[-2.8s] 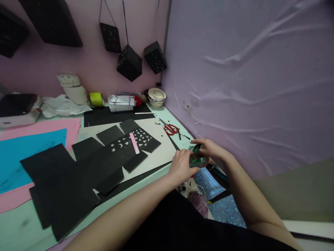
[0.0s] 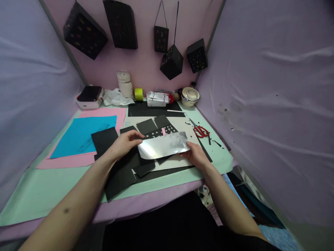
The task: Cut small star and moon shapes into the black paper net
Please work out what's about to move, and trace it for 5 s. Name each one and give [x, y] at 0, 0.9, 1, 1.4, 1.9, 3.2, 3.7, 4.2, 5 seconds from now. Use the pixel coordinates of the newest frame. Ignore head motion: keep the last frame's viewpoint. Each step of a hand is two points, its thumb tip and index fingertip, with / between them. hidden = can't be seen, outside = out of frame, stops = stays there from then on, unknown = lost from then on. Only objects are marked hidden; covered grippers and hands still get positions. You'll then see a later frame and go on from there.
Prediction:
left hand: [146, 141]/[144, 138] [144, 137]/[142, 134] [143, 136]/[142, 131] [143, 136]/[141, 132] [141, 134]/[140, 131] stops

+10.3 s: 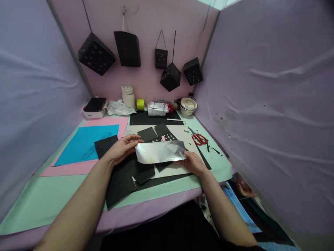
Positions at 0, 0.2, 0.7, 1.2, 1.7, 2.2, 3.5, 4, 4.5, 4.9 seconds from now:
shiny silver foil sheet: [160, 152] [160, 152] [162, 152] [177, 157] [194, 161] [205, 166] [247, 199] hidden hidden hidden
black paper net with cutouts: [131, 162] [131, 162] [131, 162] [131, 162] [131, 162] [131, 162] [131, 162] [131, 162] [131, 162] [137, 155]
left hand: [140, 141]/[140, 138] [140, 141]/[140, 138] [143, 142]/[142, 139] [160, 146]/[158, 142] [179, 148]/[176, 145] [189, 153]/[187, 151] [243, 199]/[240, 191] [243, 211]/[239, 205] [211, 197]/[214, 192] [160, 167]/[160, 159]
right hand: [183, 151]/[179, 157] [183, 150]/[180, 157] [182, 151]/[181, 157] [199, 156]/[197, 163] [215, 162]/[214, 171] [225, 169]/[223, 176] [256, 203]/[250, 206] unknown

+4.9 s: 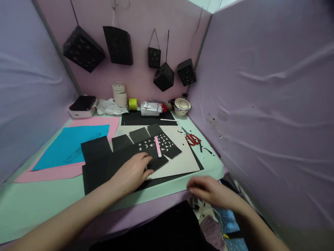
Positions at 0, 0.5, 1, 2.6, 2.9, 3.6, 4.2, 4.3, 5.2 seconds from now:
pink craft knife: [158, 146] [162, 145] [181, 129] [174, 134] [172, 135] [168, 138] stops
left hand: [152, 169]/[152, 160] [148, 164]/[140, 148] [149, 162]/[143, 146] [149, 160]/[153, 148] [151, 162]/[155, 150] unknown
right hand: [188, 189]/[188, 191] [160, 141]/[156, 134] [174, 126]/[175, 123] [165, 133]/[164, 134] unknown

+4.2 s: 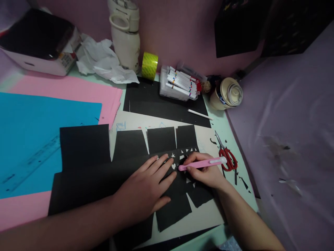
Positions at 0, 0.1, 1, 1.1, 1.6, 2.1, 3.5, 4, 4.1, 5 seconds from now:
pink craft knife: [202, 164] [203, 163] [203, 161] [203, 161] [202, 162] [202, 161] [209, 169] [208, 167] [208, 168] [203, 173]
right hand: [188, 167]/[186, 167] [187, 167]/[186, 167] [188, 164]/[188, 165] [188, 165]/[188, 165] [187, 167]/[186, 167] [187, 164]/[188, 165] [195, 164]/[194, 168] [193, 166]/[190, 162] [192, 166]/[191, 163] [190, 166]/[187, 167]

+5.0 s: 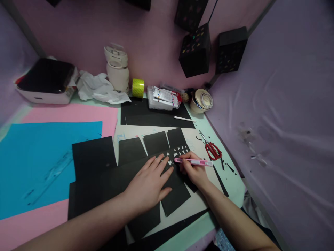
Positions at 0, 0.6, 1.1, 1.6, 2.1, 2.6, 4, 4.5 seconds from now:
pink craft knife: [193, 162] [193, 162] [193, 164] [189, 176] stops
right hand: [182, 158]/[181, 161] [182, 159]/[181, 162] [182, 161]/[181, 163] [179, 166]/[179, 171] stops

